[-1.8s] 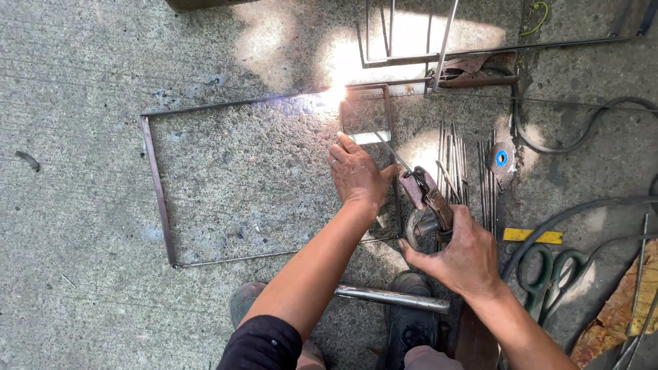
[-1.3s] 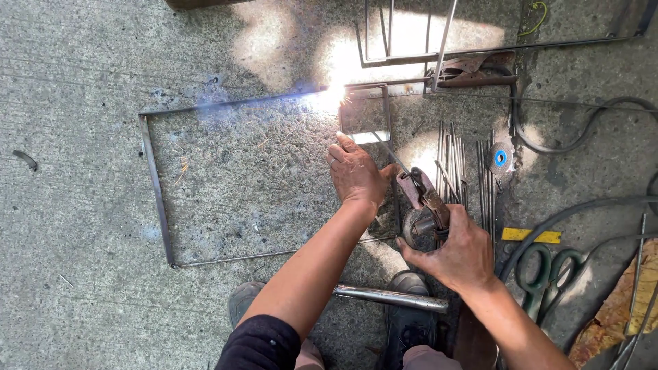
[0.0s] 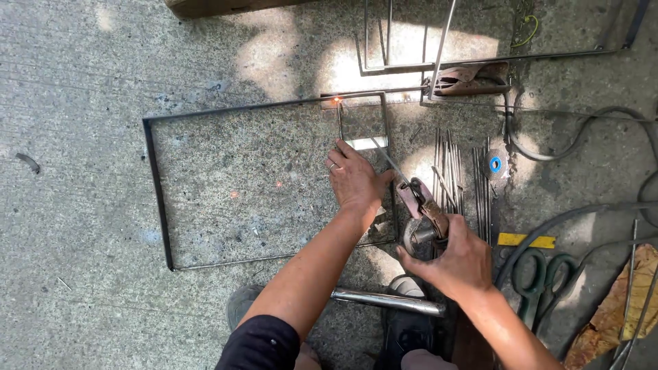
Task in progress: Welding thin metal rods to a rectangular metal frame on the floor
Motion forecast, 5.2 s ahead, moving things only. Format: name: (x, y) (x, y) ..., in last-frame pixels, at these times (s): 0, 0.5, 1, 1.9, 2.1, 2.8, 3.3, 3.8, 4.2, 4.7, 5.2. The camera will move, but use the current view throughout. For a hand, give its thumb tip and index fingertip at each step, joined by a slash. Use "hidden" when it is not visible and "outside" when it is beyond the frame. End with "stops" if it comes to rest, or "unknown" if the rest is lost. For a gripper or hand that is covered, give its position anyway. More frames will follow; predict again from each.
welding electrode holder with pink jaws: (426, 211) (418, 204) (435, 213) (565, 215) (599, 220) (640, 231) (623, 238) (603, 228) (592, 229) (528, 221) (523, 231)
small flat metal spacer strip: (365, 144) (365, 144) (365, 144) (331, 197) (327, 194) (334, 200) stops
thin metal rod: hidden hidden hidden hidden hidden hidden (343, 97) (296, 64) (287, 104) (295, 178) (315, 172)
left hand: (393, 172)/(336, 142) (392, 173)/(335, 141) (395, 174)/(338, 140) (312, 201)/(305, 206) (334, 199)/(312, 196) (437, 242)/(438, 234) (358, 154)/(362, 144) (288, 119)/(283, 112) (280, 162)/(287, 159) (302, 225)/(303, 228) (307, 218)/(314, 219)
right hand: (403, 254)/(441, 224) (392, 245)/(432, 214) (407, 257)/(450, 229) (496, 250)/(547, 245) (519, 250)/(576, 249) (545, 257)/(598, 256) (551, 249)/(608, 213) (531, 251)/(582, 213) (523, 257)/(571, 210) (471, 270)/(505, 234) (471, 271)/(502, 247)

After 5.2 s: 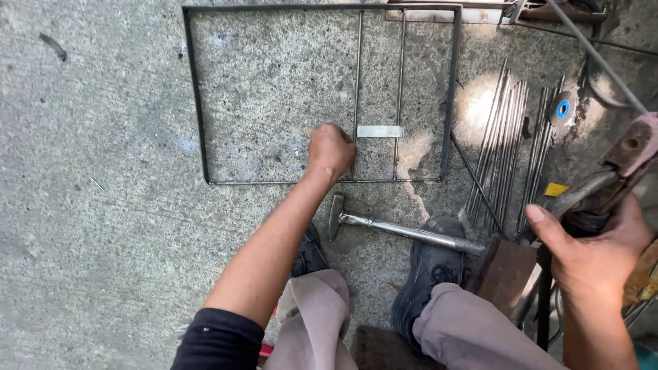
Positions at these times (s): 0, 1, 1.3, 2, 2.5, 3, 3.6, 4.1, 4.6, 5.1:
welding electrode holder with pink jaws: (619, 170) (608, 168) (612, 166) (601, 167) (597, 169) (596, 170) (591, 170) (585, 174) (568, 204) (553, 236)
thin metal rod: (358, 97) (341, 100) (340, 98) (339, 99) (338, 100) (339, 100) stops
left hand: (343, 149)/(350, 151) (345, 130)/(340, 136) (328, 116)/(328, 136) (334, 145)/(337, 142) (341, 111)/(336, 113) stops
right hand: (540, 211)/(584, 187) (526, 217)/(568, 191) (531, 216)/(571, 186) (526, 216)/(565, 186) (520, 219)/(557, 190) (519, 220)/(557, 193) (516, 220)/(554, 195) (514, 223)/(548, 196) (510, 264)/(547, 233) (509, 296)/(541, 262)

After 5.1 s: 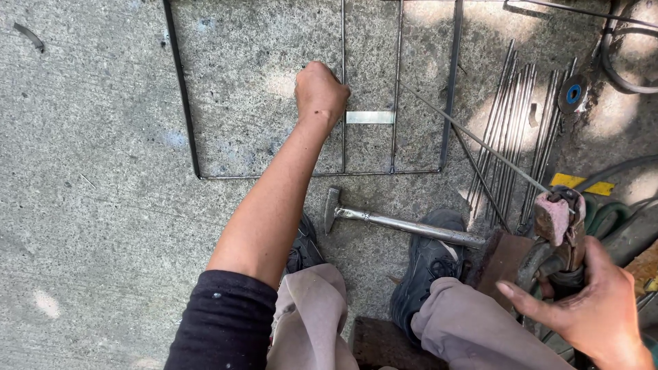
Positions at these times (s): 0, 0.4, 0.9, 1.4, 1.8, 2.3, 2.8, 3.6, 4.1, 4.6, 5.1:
welding electrode holder with pink jaws: (563, 231) (550, 239) (538, 244) (553, 237) (555, 233) (560, 240) (533, 257) (502, 259) (497, 257) (493, 256) (490, 256)
small flat metal spacer strip: (370, 117) (370, 117) (370, 117) (370, 124) (371, 138) stops
left hand: (338, 92)/(338, 89) (337, 95)/(338, 92) (336, 94)/(338, 96) (344, 122)/(338, 127) (342, 138)/(339, 145) (333, 121)/(328, 141) (343, 98)/(338, 105) (331, 102)/(340, 105) (340, 101)/(339, 98) stops
right hand: (513, 290)/(549, 257) (507, 301)/(544, 256) (503, 308)/(539, 261) (507, 295)/(552, 259) (510, 292)/(552, 260) (517, 297)/(561, 258) (509, 318)/(538, 263) (489, 321)/(523, 277) (489, 317)/(524, 280) (483, 318)/(515, 273) (480, 317)/(515, 280)

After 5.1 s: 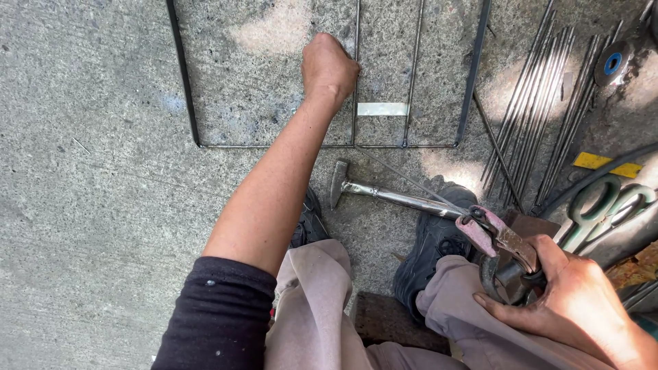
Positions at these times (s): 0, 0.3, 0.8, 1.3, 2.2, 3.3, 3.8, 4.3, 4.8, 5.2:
welding electrode holder with pink jaws: (504, 239) (504, 240) (529, 222) (506, 239) (505, 238) (500, 239) stops
thin metal rod: (357, 54) (357, 54) (357, 54) (354, 54) (355, 51) (356, 51) (356, 52) (356, 49) (357, 47) (366, 37)
left hand: (346, 69)/(348, 66) (348, 69)/(349, 65) (337, 70)/(350, 66) (334, 69)/(347, 64) (337, 66)/(346, 67) (339, 64)/(345, 60) (353, 63)/(341, 64) (331, 65)/(342, 61) (332, 60)/(344, 61) (338, 56)/(344, 57)
right hand: (489, 302)/(528, 265) (487, 300)/(532, 272) (514, 284)/(522, 256) (491, 297)/(529, 245) (488, 295)/(522, 247) (486, 296)/(514, 253) (485, 297)/(515, 254) (480, 293)/(508, 261) (482, 293)/(514, 249) (484, 292)/(512, 250)

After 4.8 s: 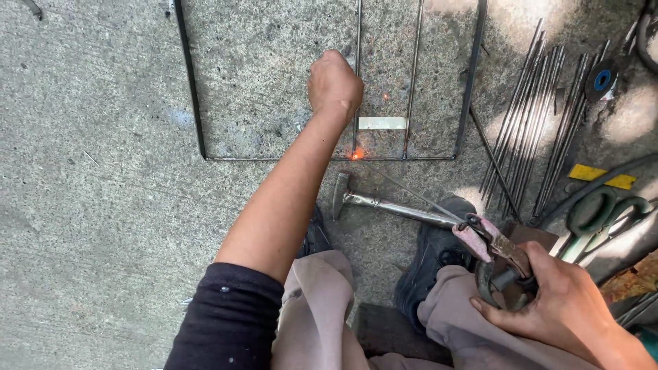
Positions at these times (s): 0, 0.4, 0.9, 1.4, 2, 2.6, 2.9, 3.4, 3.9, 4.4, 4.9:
welding electrode holder with pink jaws: (497, 247) (498, 247) (608, 199) (598, 165) (594, 153) (583, 154) (580, 153) (552, 143) (493, 115) (477, 105) (480, 106)
small flat metal spacer strip: (382, 123) (382, 123) (384, 117) (387, 12) (384, 16) stops
thin metal rod: (358, 69) (366, 60) (398, 42) (398, 42) (395, 20) (388, 37) (397, 35) (391, 37) (377, 37) (372, 29) (369, 35)
left hand: (335, 79)/(347, 80) (340, 75)/(346, 77) (355, 118)/(345, 119) (352, 8)/(351, 18) (360, 42)/(345, 37) (401, 38)/(353, 30) (401, 41)/(352, 25) (415, 61)/(352, 15) (412, 59)/(346, 15) (411, 61)/outside (411, 59)/(378, 19)
right hand: (483, 304)/(514, 260) (485, 304)/(512, 261) (549, 249)/(597, 226) (533, 222)/(576, 187) (531, 211)/(576, 171) (522, 209)/(564, 176) (521, 210)/(560, 176) (496, 200)/(532, 172) (449, 168)/(487, 140) (435, 152)/(480, 125) (436, 156)/(484, 132)

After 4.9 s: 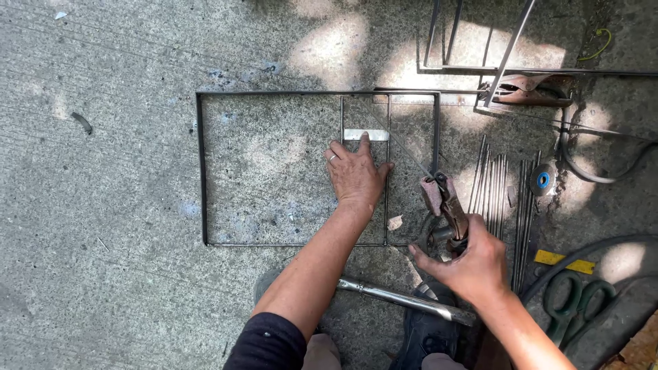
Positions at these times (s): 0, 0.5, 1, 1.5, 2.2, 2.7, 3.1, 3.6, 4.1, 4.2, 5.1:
welding electrode holder with pink jaws: (447, 207) (430, 202) (425, 197) (424, 196) (428, 203) (425, 198) (424, 196) (425, 200) (421, 197) stops
right hand: (415, 247)/(454, 227) (401, 239)/(442, 215) (399, 243)/(438, 215) (396, 236)/(433, 214) (396, 239)/(436, 214) (393, 234)/(434, 212) (398, 233)/(430, 215) (401, 229)/(437, 219) (395, 236)/(431, 216) stops

